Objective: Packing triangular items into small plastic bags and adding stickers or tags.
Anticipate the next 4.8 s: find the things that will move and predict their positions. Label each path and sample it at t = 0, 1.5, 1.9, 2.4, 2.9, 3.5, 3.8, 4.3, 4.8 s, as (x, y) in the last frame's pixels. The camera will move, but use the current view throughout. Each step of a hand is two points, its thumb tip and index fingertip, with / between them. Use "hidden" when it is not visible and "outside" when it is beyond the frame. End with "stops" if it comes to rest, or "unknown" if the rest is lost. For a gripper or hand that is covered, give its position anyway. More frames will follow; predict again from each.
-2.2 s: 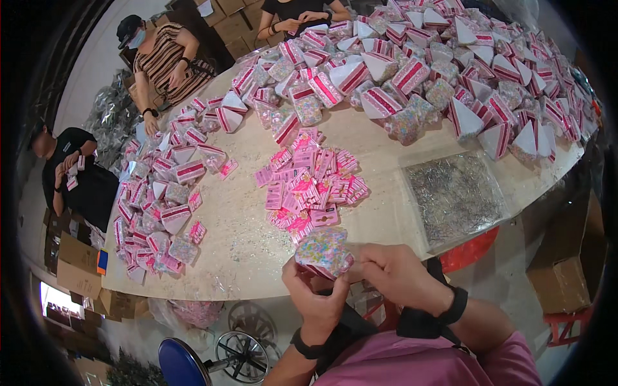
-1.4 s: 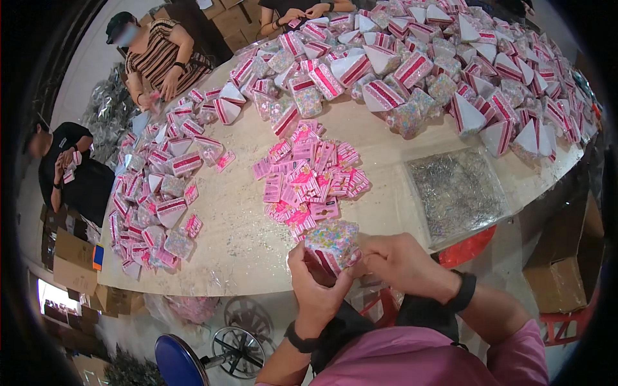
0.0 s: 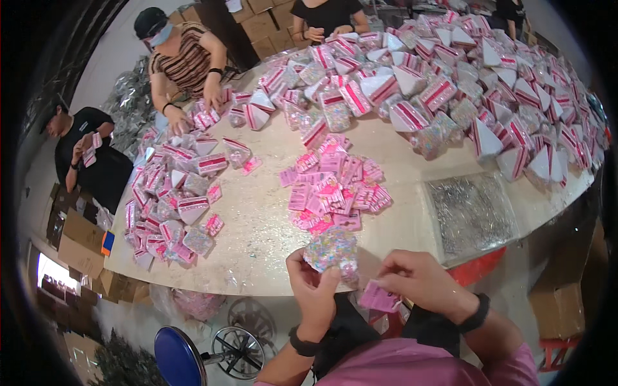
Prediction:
bagged triangular cake-slice toy: (331, 251) (217, 168) stops
pink paper tag: (379, 297) (235, 179) stops
pink paper tag: hidden (286, 170) (294, 175) (317, 214) (347, 219) (371, 228) (369, 228) (366, 244) (372, 260)
left hand: (333, 267)/(310, 249) (296, 174)/(279, 159) (285, 178)/(289, 161) (336, 223)/(315, 175) (340, 220)/(337, 191) (354, 228)/(370, 231) (352, 231)/(366, 233) (342, 236)/(359, 247) (352, 260)/(345, 243)
right hand: (382, 278)/(383, 278) (485, 208)/(483, 208) (479, 205)/(473, 202) (470, 214)/(468, 215) (426, 242)/(423, 239) (394, 231)/(393, 228) (395, 221)/(395, 218) (386, 225)/(379, 222) (370, 237)/(369, 237)

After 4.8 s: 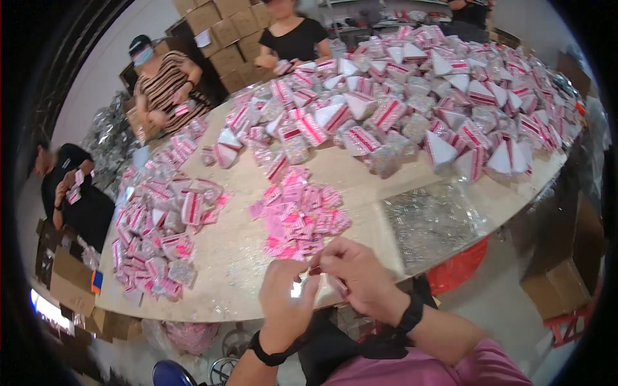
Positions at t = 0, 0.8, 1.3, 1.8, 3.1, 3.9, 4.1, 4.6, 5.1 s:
bagged triangular cake-slice toy: (360, 141) (360, 141) (360, 141) (360, 141) (355, 140) (373, 204) (386, 219) (368, 235) (357, 237)
pink paper tag: (328, 277) (350, 316) hidden hidden hidden hidden hidden hidden hidden
left hand: (311, 279)/(302, 264) (318, 315)/(325, 277) (310, 295)/(310, 302) (308, 297)/(310, 303) (358, 142)/(342, 143) (365, 222)/(356, 197) (401, 250)/(370, 211) (387, 267)/(356, 226) (377, 260)/(349, 233)
right hand: (323, 257)/(322, 258) (322, 302)/(324, 306) (318, 305)/(321, 294) (330, 309)/(328, 302) (481, 264)/(476, 262) (451, 285)/(444, 277) (436, 286)/(434, 270) (412, 273)/(406, 259) (400, 271)/(394, 256)

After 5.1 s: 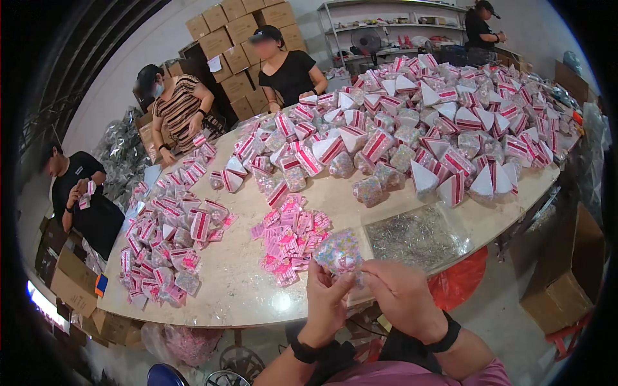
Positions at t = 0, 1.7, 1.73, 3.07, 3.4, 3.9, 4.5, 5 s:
bagged triangular cake-slice toy: (339, 252) (338, 254) (338, 255) (337, 258) (336, 258) (331, 257) (320, 258) (308, 260)
left hand: (355, 272)/(335, 250) (350, 273)/(331, 260) (350, 273)/(331, 260) (359, 280)/(323, 257) (357, 280)/(319, 256) (355, 277)/(317, 256) (342, 275)/(307, 255) (332, 278)/(298, 259)
right hand: (372, 281)/(367, 268) (365, 281)/(361, 271) (365, 281)/(361, 271) (374, 270)/(369, 269) (374, 270)/(369, 268) (370, 272)/(367, 269) (352, 267)/(350, 266) (342, 272)/(341, 269)

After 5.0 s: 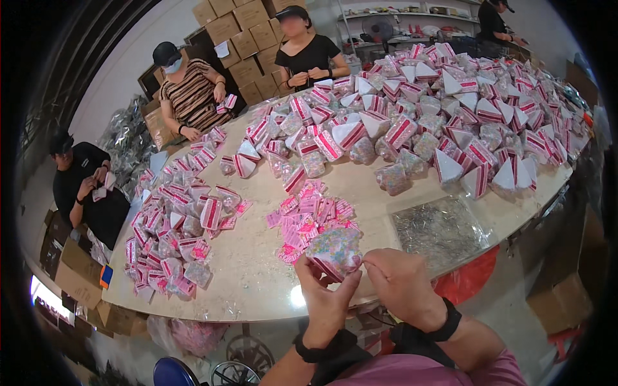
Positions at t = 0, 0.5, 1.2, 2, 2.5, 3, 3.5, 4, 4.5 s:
bagged triangular cake-slice toy: (334, 253) (337, 257) (336, 255) (339, 250) (249, 228) (218, 238) stops
pink paper tag: hidden hidden hidden hidden (286, 249) (215, 261) stops
left hand: (358, 272)/(321, 252) (359, 271)/(325, 253) (358, 272)/(317, 253) (357, 268)/(324, 248) (251, 241)/(239, 233) (259, 263)/(250, 248) (303, 271)/(291, 249) (305, 274)/(292, 250) (301, 277)/(290, 253)
right hand: (370, 266)/(369, 262) (376, 266)/(370, 262) (371, 270)/(375, 263) (367, 257)/(361, 232) (366, 262)/(358, 244) (445, 242)/(441, 233) (444, 234)/(441, 231) (443, 233)/(437, 223) (441, 223)/(442, 222)

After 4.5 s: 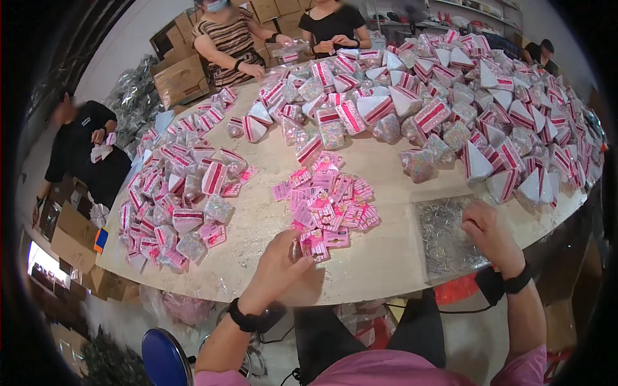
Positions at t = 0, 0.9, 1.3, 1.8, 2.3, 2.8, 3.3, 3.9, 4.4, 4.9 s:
pink paper tag: hidden (329, 187) (332, 202) (324, 209) (349, 232) (374, 261) (381, 296) (361, 305) (385, 314) (397, 317)
left hand: (310, 260)/(300, 231) (335, 208)/(332, 207) (314, 199)/(310, 199) (310, 211)/(312, 217) (331, 238)/(331, 239) (349, 259)/(349, 259) (361, 264)/(358, 261) (358, 267)/(353, 265) (366, 289)/(375, 243) (362, 295)/(360, 289)
right hand: (469, 225)/(471, 223) (467, 240)/(465, 237) (467, 242)/(469, 238) (459, 243)/(461, 239) (404, 238)/(406, 235) (381, 237)/(381, 234) (370, 255)/(370, 253) (370, 259)/(365, 264) (369, 267)/(368, 274) (373, 285)/(370, 284)

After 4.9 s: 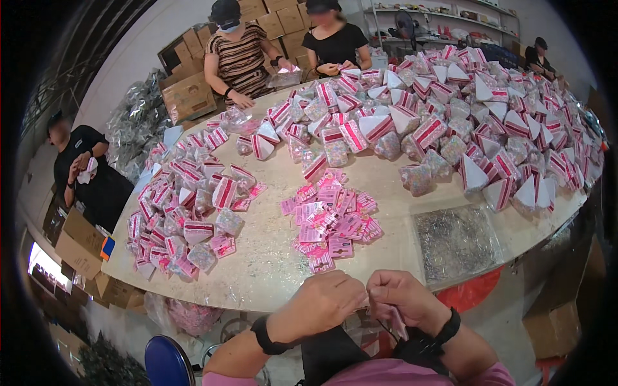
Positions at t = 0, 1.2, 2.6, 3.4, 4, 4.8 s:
bagged triangular cake-slice toy: (417, 179) (417, 179) (417, 179) (418, 171) (356, 176) (380, 279)
pink paper tag: (394, 319) hidden hidden hidden hidden (418, 323)
left hand: (360, 299)/(359, 293) (365, 309)/(364, 315) (307, 168)/(301, 148) (430, 168)/(404, 157) (350, 188)/(357, 179) (363, 291)/(378, 255)
right hand: (370, 290)/(368, 289) (374, 315)/(377, 308) (420, 317)/(416, 314) (412, 321)/(408, 317) (416, 321)/(412, 315) (430, 271)/(420, 273)

